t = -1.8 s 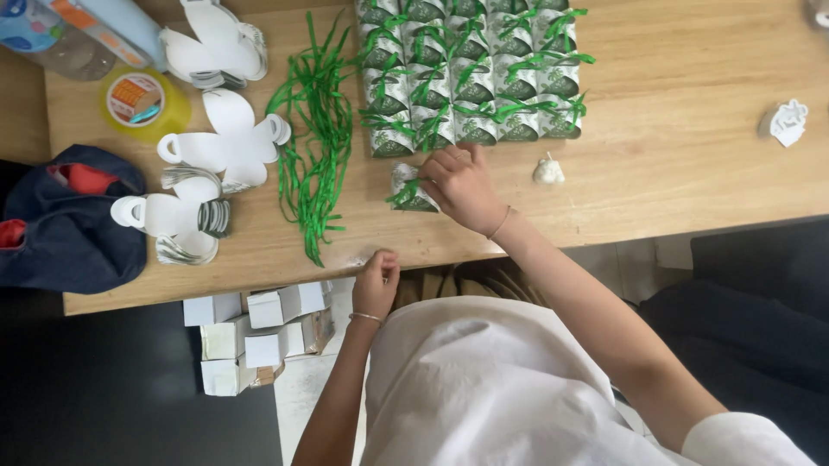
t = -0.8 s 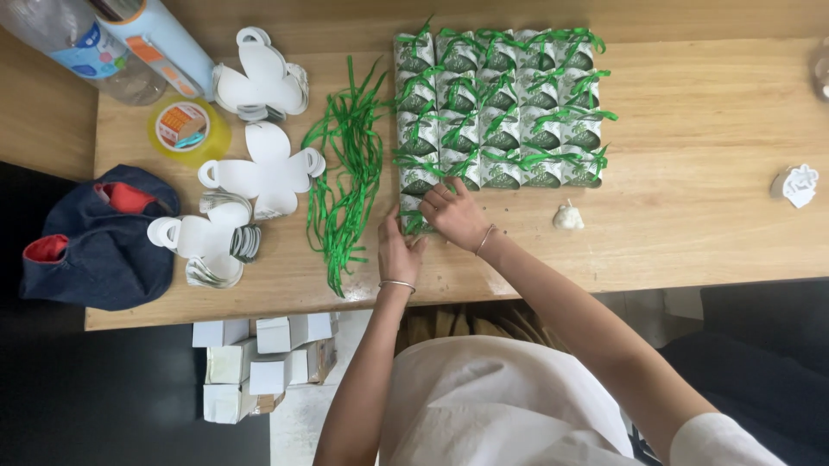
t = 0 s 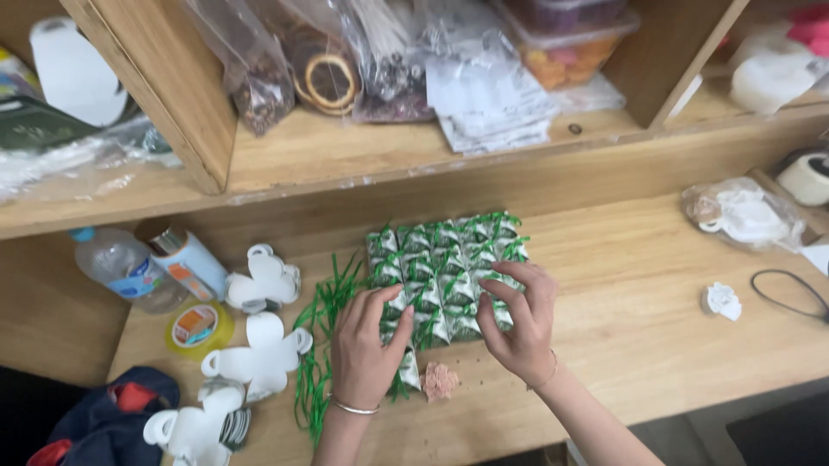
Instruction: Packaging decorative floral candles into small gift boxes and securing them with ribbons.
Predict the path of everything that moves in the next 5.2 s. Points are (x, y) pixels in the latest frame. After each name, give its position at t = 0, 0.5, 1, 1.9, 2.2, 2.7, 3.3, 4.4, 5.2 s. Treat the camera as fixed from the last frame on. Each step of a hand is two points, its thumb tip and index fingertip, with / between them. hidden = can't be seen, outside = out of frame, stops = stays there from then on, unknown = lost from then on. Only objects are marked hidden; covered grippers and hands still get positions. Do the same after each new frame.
small clear plastic bag with printed card: (492, 116) (492, 116) (492, 116) (496, 65) (518, 81) (531, 229) (460, 326) (460, 365) (462, 328)
left hand: (410, 312)/(394, 291) (477, 141)/(476, 67) (478, 123)/(452, 40) (488, 137)/(455, 53) (492, 136)/(458, 50) (454, 272)/(453, 238) (458, 325)/(450, 312) (450, 337)/(440, 338) (460, 344)/(451, 337)
right hand: (484, 297)/(487, 282) (495, 132)/(495, 78) (481, 130)/(478, 95) (500, 144)/(491, 129) (550, 147)/(554, 136) (576, 262)/(576, 239) (487, 328)/(491, 297) (475, 347)/(481, 341) (475, 348)/(465, 341)

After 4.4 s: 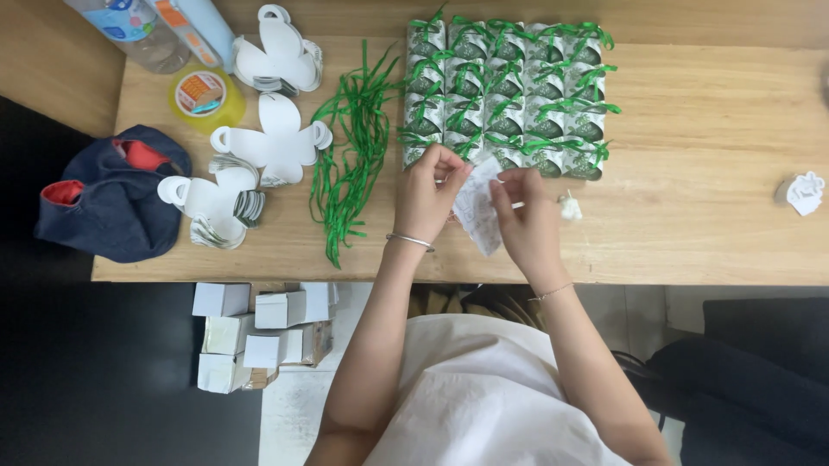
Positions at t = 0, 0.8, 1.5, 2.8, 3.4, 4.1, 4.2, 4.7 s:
small clear plastic bag with printed card: (481, 205) (494, 164) (497, 183) (460, 203) stops
white floral candle: (569, 207) (569, 207) (569, 207) (550, 188) (542, 181) (535, 151) (531, 152) (524, 151)
left hand: (471, 170)/(458, 169) (480, 180)/(473, 171) (480, 207)/(481, 197) (453, 242)/(443, 180) (447, 237)/(434, 183) (450, 239)/(437, 188) stops
right hand: (495, 186)/(503, 181) (493, 187)/(484, 177) (482, 208)/(482, 197) (542, 198)/(569, 172) (541, 174)/(538, 182) (545, 146)/(521, 125) (539, 158)/(527, 130) (542, 152)/(523, 132)

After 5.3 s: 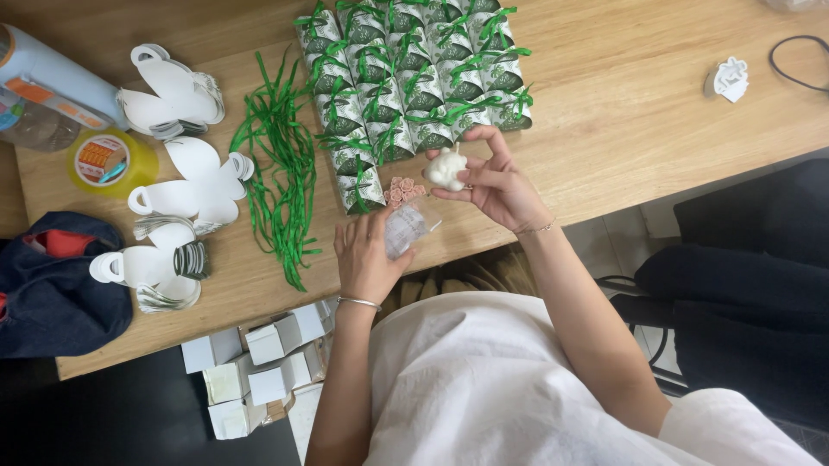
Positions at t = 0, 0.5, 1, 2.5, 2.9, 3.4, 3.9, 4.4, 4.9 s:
small clear plastic bag with printed card: (407, 227) (407, 228) (404, 220) (404, 194) (388, 185) (408, 176) (428, 192) (426, 183) (421, 200)
white floral candle: (447, 170) (449, 162) (442, 167) (411, 188) (388, 189) (407, 186) (430, 199) (425, 188) (420, 205)
left hand: (412, 253)/(390, 207) (413, 253)/(390, 207) (414, 245)/(383, 189) (407, 204)/(397, 184) (393, 198)/(381, 181) (378, 194)/(384, 183) (414, 191)/(408, 172) (404, 180)/(402, 178) (404, 194)/(404, 191)
right hand: (463, 174)/(466, 131) (461, 169)/(448, 131) (458, 172)/(448, 154) (452, 156)/(422, 175) (436, 170)/(418, 170) (448, 168)/(447, 159) (453, 184)/(451, 158) (462, 174)/(463, 147) (445, 198)/(443, 189)

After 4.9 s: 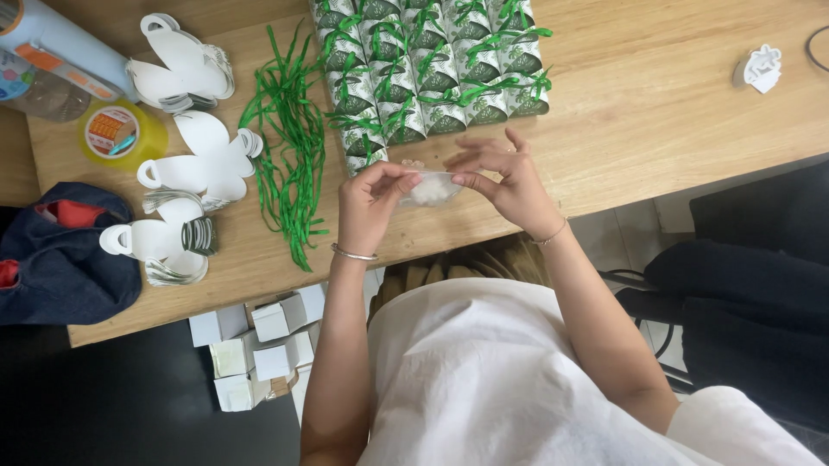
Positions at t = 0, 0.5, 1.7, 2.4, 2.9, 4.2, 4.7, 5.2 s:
small clear plastic bag with printed card: (431, 186) (441, 201) (450, 195) (429, 218) (421, 232) (429, 204) (536, 152) (465, 214)
white floral candle: (431, 190) (440, 203) (449, 199) (431, 218) (426, 231) (435, 199) (536, 154) (465, 214)
petal-shaped foldable gift box: hidden hidden hidden hidden hidden (205, 163) (407, 185) (459, 207)
left hand: (414, 179)/(414, 176) (455, 223)/(446, 160) (456, 216)/(435, 176) (430, 231)/(420, 211) (427, 246)/(398, 213) (190, 174)/(187, 172) (414, 254)/(427, 243) (463, 258)/(464, 258)
right hand: (456, 185)/(454, 175) (458, 175)/(455, 168) (472, 163)/(472, 170) (453, 184)/(465, 151) (429, 258)/(416, 225) (429, 219)/(433, 192) (542, 157)/(540, 138) (473, 222)/(473, 194)

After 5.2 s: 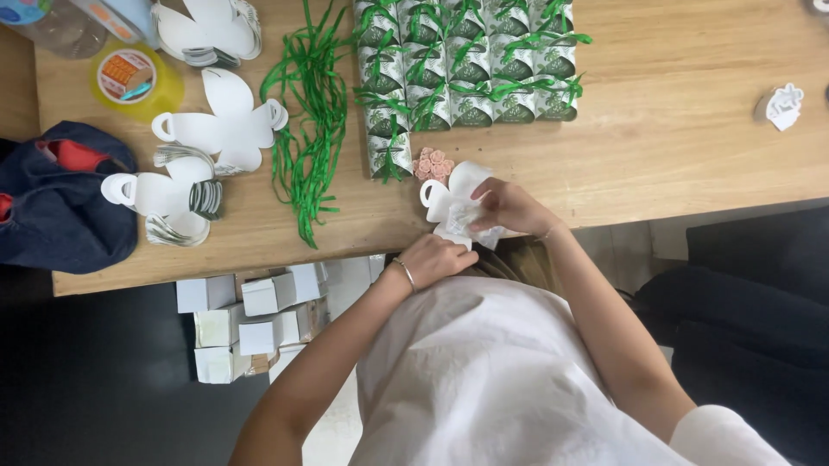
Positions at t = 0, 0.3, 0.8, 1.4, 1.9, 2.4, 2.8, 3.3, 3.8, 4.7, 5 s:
small clear plastic bag with printed card: (466, 217) (453, 214) (451, 207) (459, 209) hidden hidden hidden hidden hidden hidden hidden
petal-shaped foldable gift box: (461, 210) (449, 214) (451, 211) (460, 208) (462, 203) (464, 203) (487, 185) (499, 186) (497, 182) (504, 182) (505, 183)
left hand: (460, 261)/(461, 261) (429, 238)/(424, 223) (453, 220)/(431, 188) (454, 217)/(431, 185) (458, 218)/(440, 193) (464, 228)/(448, 199) (461, 200)/(460, 157) (490, 199)/(494, 168) (493, 196)/(495, 167) (500, 194)/(500, 173) (495, 190)/(494, 180)
right hand: (473, 227)/(476, 199) (456, 224)/(460, 200) (453, 215)/(461, 194) (494, 218)/(509, 208) (465, 217)/(470, 204) (475, 204)/(481, 202) (512, 189)/(511, 184) (503, 191)/(502, 182) (506, 186)/(508, 177) (517, 185)/(518, 177) (538, 188)/(555, 158)

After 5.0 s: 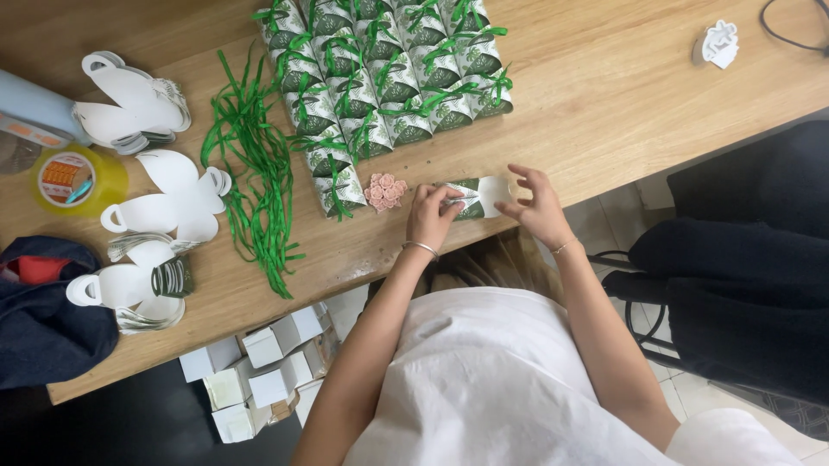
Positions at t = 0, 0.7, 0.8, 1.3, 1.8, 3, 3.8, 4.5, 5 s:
petal-shaped foldable gift box: (470, 198) (460, 199) (460, 198) (458, 198) (453, 205) (450, 200) (439, 204) stops
single green ribbon: hidden hidden hidden hidden hidden hidden (242, 205) (324, 216) (346, 239)
left hand: (462, 206)/(460, 196) (462, 206)/(455, 197) (461, 207)/(455, 197) (461, 211)/(448, 188) (429, 227)/(419, 212) (255, 246)/(256, 245) (244, 221)/(223, 213) (349, 242)/(334, 235) (413, 296)/(411, 294)
right hand: (502, 198)/(514, 165) (476, 209)/(472, 187) (476, 211)/(471, 188) (466, 210)/(466, 198) (464, 204)/(460, 201) (460, 200)/(457, 192) (422, 214)/(416, 202) (426, 224)/(419, 217) (406, 278)/(373, 260)

